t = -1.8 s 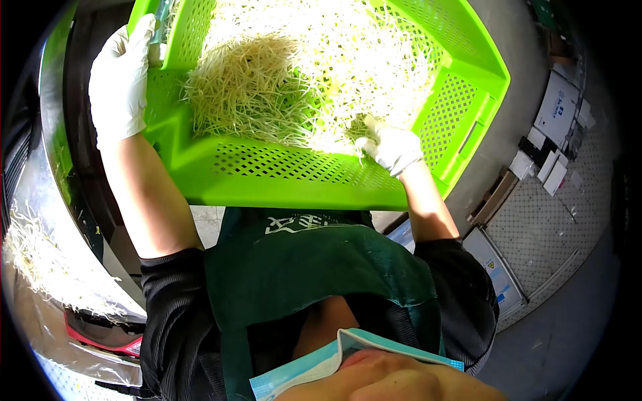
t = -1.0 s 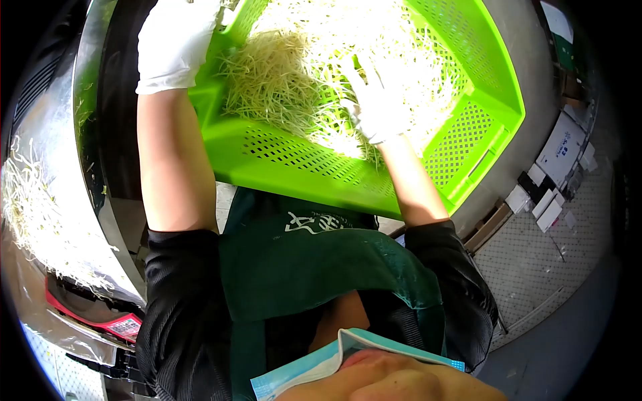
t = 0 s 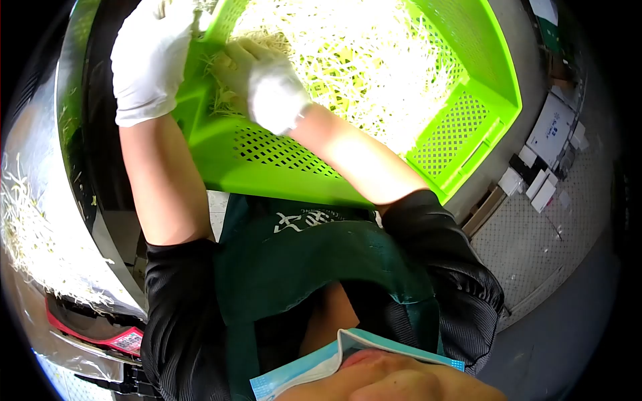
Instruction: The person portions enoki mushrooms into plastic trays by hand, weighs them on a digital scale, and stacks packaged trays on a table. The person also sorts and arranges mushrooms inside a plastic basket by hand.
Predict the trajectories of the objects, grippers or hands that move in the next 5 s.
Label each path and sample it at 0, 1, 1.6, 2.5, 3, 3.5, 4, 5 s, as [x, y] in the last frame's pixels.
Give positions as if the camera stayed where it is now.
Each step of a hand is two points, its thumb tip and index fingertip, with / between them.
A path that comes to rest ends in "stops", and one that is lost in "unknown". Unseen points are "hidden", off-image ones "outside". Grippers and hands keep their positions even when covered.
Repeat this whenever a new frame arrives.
green plastic basket: [336, 62] [341, 75] [299, 70] [285, 71] [300, 75] [301, 81] [279, 65] [276, 72]
bunch of pale enoki mushrooms: [336, 62] [336, 72] [316, 65] [309, 71] [316, 72] [321, 75] [316, 57] [314, 60]
left hand: outside outside outside outside outside outside [182, 12]/outside [183, 5]/outside
right hand: [250, 86]/[245, 65] [264, 108]/[243, 92] [308, 101]/[295, 76] [339, 94]/[340, 81] [332, 105]/[333, 91] [386, 94]/[391, 83] [287, 122]/[283, 103] [323, 95]/[331, 75]

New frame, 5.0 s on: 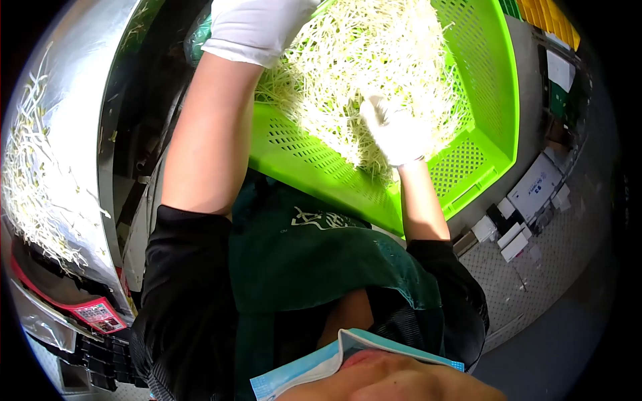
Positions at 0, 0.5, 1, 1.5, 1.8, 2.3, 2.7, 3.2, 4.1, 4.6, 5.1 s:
green plastic basket: [361, 72] [396, 80] [407, 77] [420, 89] [425, 89] [423, 79] [423, 71] [420, 73] [432, 127] [535, 213] [496, 166]
bunch of pale enoki mushrooms: [361, 75] [373, 80] [364, 77] [371, 83] [384, 80] [376, 77] [386, 72] [374, 69] [423, 121] [516, 212] [447, 191]
right hand: [361, 107]/[370, 92] [387, 93]/[397, 85] [440, 78]/[439, 72] [457, 93]/[464, 90] [414, 18]/[429, 12] [426, 35]/[429, 29] [378, 10]/outside [435, 62]/[451, 44] [487, 194]/[481, 192] [519, 238]/[514, 233] [514, 202]/[505, 201]

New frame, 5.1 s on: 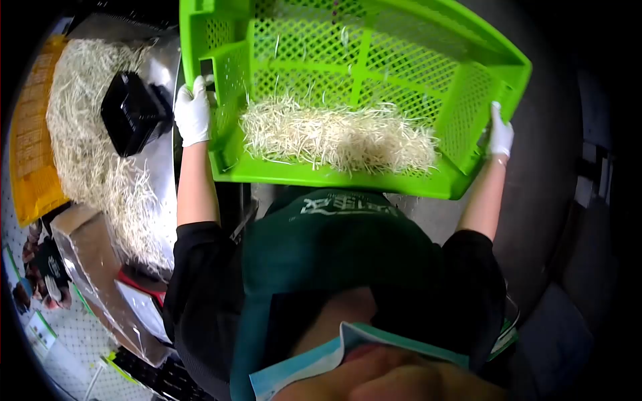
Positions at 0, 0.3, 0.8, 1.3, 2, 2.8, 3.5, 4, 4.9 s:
green plastic basket: [351, 92] [346, 111] [352, 103] [335, 111] stops
bunch of pale enoki mushrooms: [339, 137] [339, 143] [337, 121] [328, 136] [325, 135] [325, 142] [327, 123] [325, 113] [324, 108]
left hand: [198, 78]/[206, 81] [228, 88]/[226, 94] [218, 60]/[219, 71] [214, 101]/[215, 112] [315, 136]/[296, 100] [298, 154]/[295, 144] [305, 104]/[318, 107] [304, 121]/[295, 123] [313, 125]/[312, 82]
right hand: [492, 102]/[490, 112] [453, 99]/[458, 109] [486, 99]/[472, 114] [456, 104]/[451, 123] [334, 136]/[346, 103] [353, 161]/[345, 131] [343, 98]/[363, 92] [327, 80]/[336, 57] [345, 122]/[341, 92]

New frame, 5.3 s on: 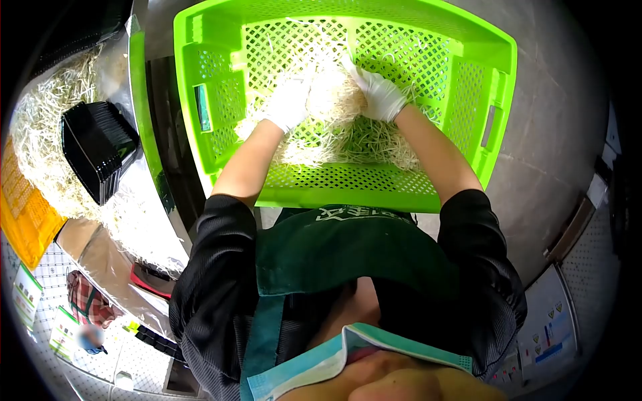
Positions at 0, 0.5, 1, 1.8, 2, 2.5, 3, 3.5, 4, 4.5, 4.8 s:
black plastic tray: [88, 152] [88, 152] [88, 152] [88, 152] [88, 152] [88, 152] [88, 152] [88, 152] [92, 148] [86, 139] [84, 142]
bunch of pale enoki mushrooms: [331, 98] [342, 112] [329, 111] [333, 95] [331, 100] [349, 108] [331, 96] [324, 96] [313, 111] [319, 103] [321, 97]
left hand: [315, 102]/[313, 64] [283, 129]/[300, 101] [311, 118]/[326, 96] [337, 102]/[317, 55] [329, 103]/[311, 60] [290, 122]/[298, 88] [305, 115]/[302, 80] [269, 160]/[246, 119] [74, 142]/[63, 139] [86, 168]/[78, 166] [68, 175]/[66, 180]
right hand: [363, 108]/[350, 69] [388, 100]/[386, 52] [330, 90]/[337, 84] [347, 107]/[350, 65] [344, 109]/[351, 67] [393, 102]/[381, 66] [334, 96]/[352, 54] [332, 100]/[337, 82] [325, 121]/[323, 67] [328, 102]/[337, 55] [330, 104]/[338, 58]

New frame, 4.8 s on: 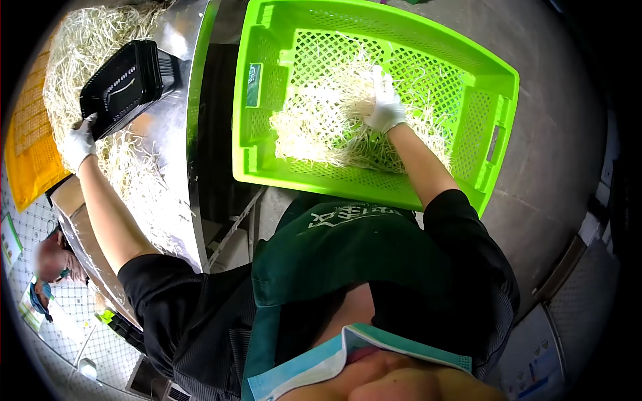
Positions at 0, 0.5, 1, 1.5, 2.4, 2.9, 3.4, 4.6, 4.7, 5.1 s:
black plastic tray: [118, 90] [95, 151] [378, 126] [393, 130] [251, 120] [256, 123] [270, 123] [278, 116] [279, 116] [300, 118]
bunch of pale enoki mushrooms: [356, 103] [373, 95] [388, 133] [387, 134] [254, 118] [258, 122] [270, 121] [278, 115] [279, 116] [300, 119]
left hand: [93, 116]/[86, 123] [65, 199]/[61, 177] [358, 137]/[353, 94] [353, 147]/[361, 105] [224, 164]/[230, 144] [229, 171]/[232, 143] [235, 165]/[242, 152] [238, 155]/[243, 150] [242, 155]/[248, 146] [260, 152]/[265, 135]
right hand: [362, 111]/[377, 72] [375, 109]/[365, 86] [398, 144]/[383, 101] [376, 153]/[375, 110] [414, 174]/[426, 131] [418, 155]/[420, 111] [402, 165]/[414, 125] [402, 117]/[406, 100] [394, 122]/[401, 106] [426, 125]/[416, 107]

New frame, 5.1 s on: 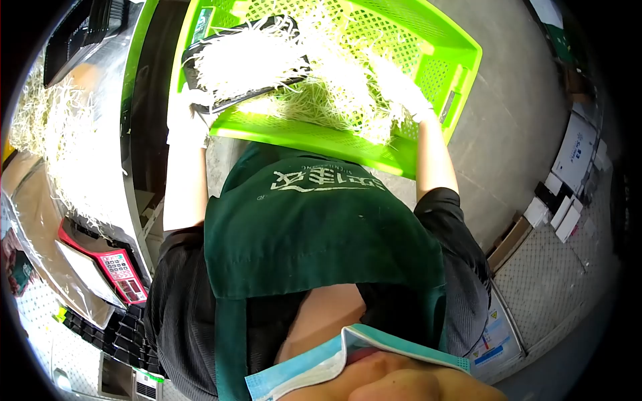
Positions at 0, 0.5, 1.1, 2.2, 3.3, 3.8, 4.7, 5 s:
black plastic tray: [246, 63] [336, 72] [247, 113] [87, 314] [85, 296] [83, 301] stops
bunch of pale enoki mushrooms: [247, 61] [341, 66] [244, 109] [86, 314] [82, 293] [81, 299] stops
left hand: [199, 95]/[206, 78] [273, 66]/[269, 52] [193, 112]/[208, 83] [111, 312]/[107, 306] [87, 299]/[76, 299] stops
right hand: [380, 79]/[371, 62] [360, 84]/[350, 44] [236, 158]/[198, 113] [87, 311]/[68, 310] [81, 284]/[66, 280] [49, 274]/[46, 268] [75, 286]/[67, 290] [52, 258]/[51, 255]

